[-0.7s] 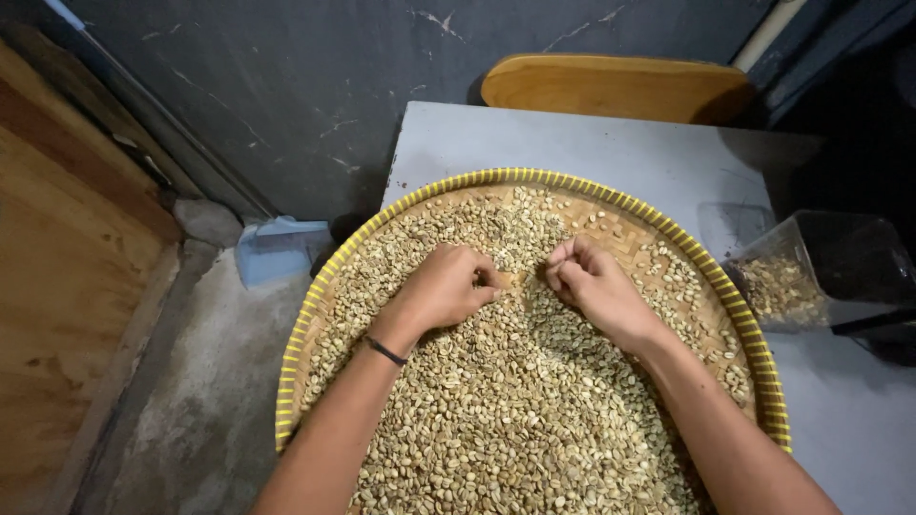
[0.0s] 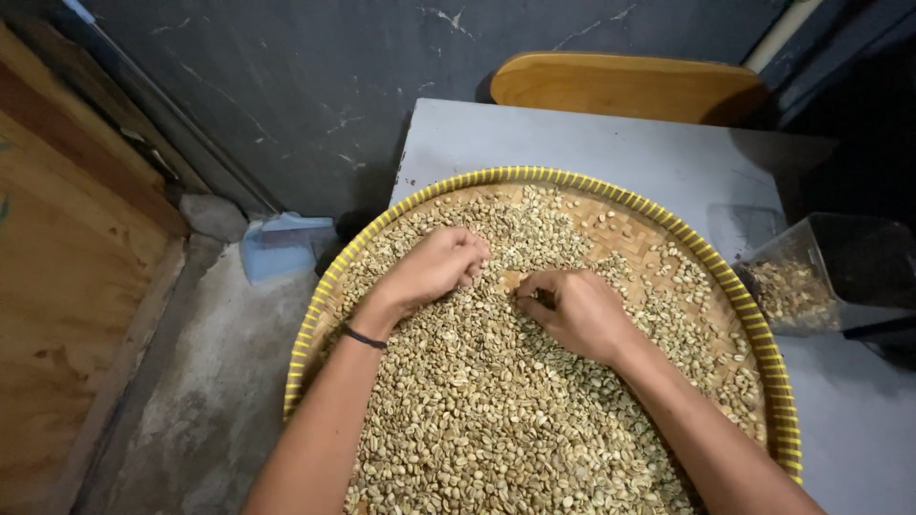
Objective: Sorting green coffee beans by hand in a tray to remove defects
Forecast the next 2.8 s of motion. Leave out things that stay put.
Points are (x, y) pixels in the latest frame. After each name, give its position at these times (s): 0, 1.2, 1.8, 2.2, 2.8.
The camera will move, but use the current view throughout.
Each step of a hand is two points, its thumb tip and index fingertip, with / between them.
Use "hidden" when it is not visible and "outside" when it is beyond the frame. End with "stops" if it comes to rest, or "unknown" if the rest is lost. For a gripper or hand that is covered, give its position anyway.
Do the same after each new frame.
left hand: (476, 251)/(480, 262) (482, 274)/(483, 283) (485, 300)/(482, 305) (464, 227)/(459, 247) (489, 278)/(495, 279)
right hand: (526, 306)/(519, 303) (518, 287)/(513, 282) (552, 262)/(547, 259) (512, 301)/(492, 291) (555, 289)/(534, 283)

